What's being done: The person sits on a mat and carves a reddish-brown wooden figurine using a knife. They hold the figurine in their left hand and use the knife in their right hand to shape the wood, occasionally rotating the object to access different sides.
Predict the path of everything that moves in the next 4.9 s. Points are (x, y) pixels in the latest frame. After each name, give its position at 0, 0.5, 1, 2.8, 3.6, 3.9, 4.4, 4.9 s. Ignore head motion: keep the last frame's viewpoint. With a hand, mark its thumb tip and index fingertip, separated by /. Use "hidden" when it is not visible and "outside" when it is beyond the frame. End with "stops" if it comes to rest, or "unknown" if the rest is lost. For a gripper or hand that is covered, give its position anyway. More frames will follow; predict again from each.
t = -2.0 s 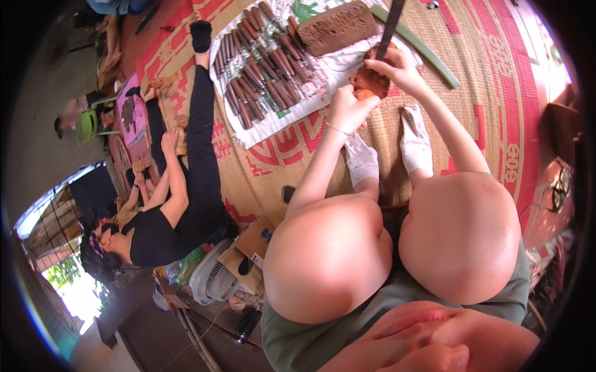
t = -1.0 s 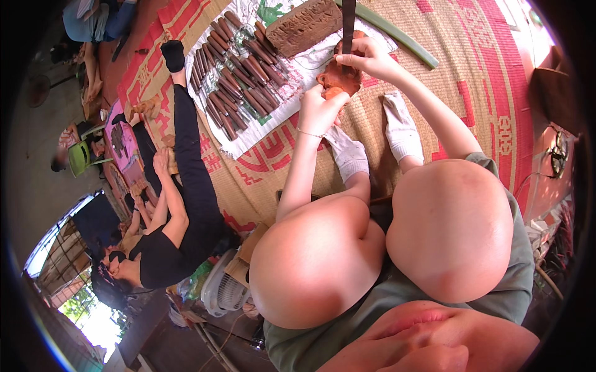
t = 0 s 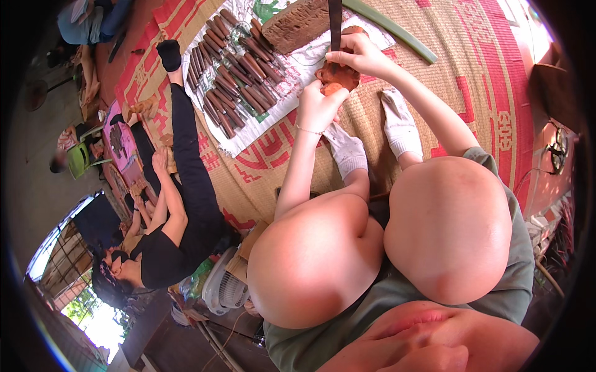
reddish-brown wooden figurine: (340, 73) (344, 72) (345, 75) (332, 92) (328, 95) (327, 96) (317, 95) (321, 92)
flat dark carving knife: (335, 23) (352, 20) (347, 25) (365, 69) (362, 85) (359, 85) (368, 86) (370, 83)
left hand: (345, 92)/(338, 90) (351, 94)/(341, 94) (352, 95)/(342, 91) (331, 119)/(329, 113) (323, 116)/(333, 117) (318, 120)/(331, 121) (312, 117)/(328, 118) (327, 120)/(332, 119)
right hand: (328, 55)/(333, 56) (333, 49)/(337, 51) (333, 58)/(336, 59) (356, 68)/(354, 56) (353, 93)/(352, 84) (347, 99)/(344, 97) (345, 105)/(342, 100) (348, 96)/(344, 90)

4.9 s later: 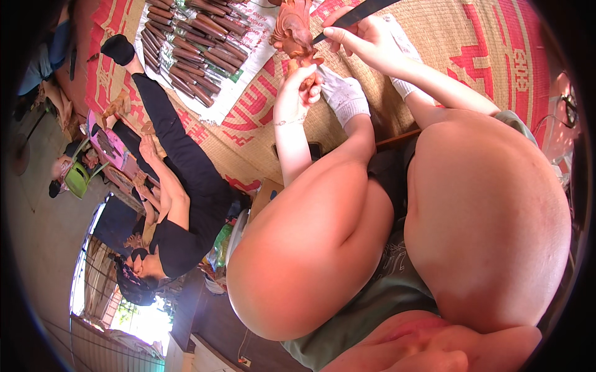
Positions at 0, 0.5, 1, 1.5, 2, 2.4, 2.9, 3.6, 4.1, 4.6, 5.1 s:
reddish-brown wooden figurine: (294, 34) (295, 33) (298, 35) (299, 37) (301, 40) (301, 40) (294, 36) (297, 35) (300, 36) (304, 36) (306, 37)
flat dark carving knife: (357, 14) (317, 6) (301, 8) (298, 10) (290, 11) (288, 10) (278, 7) hidden hidden (324, 8) hidden
right hand: (329, 34)/(323, 27) (310, 20)/(301, 13) (297, 20)/(295, 21) (302, 32)/(301, 21) (298, 30)/(300, 21) (298, 32)/(295, 25) (285, 13)/(286, 9) (286, 9)/(282, 5) outside outside outside

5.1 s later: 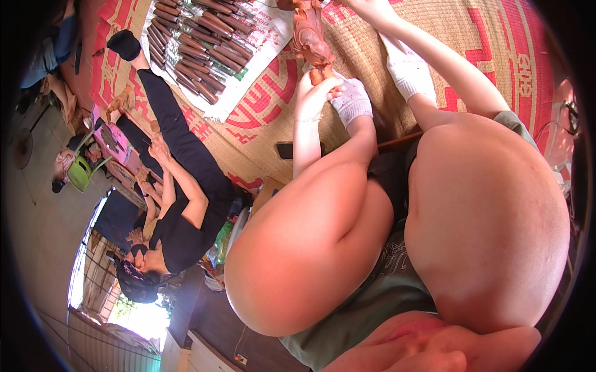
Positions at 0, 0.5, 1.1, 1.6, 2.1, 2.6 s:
reddish-brown wooden figurine: (311, 37) (320, 40) (324, 42) stops
left hand: (337, 78)/(332, 73) (351, 76)/(344, 74) (348, 77)/(341, 78) (349, 77)/(341, 77) (353, 78)/(340, 75) (355, 79)/(338, 73)
right hand: outside outside outside outside outside (315, 1)/outside

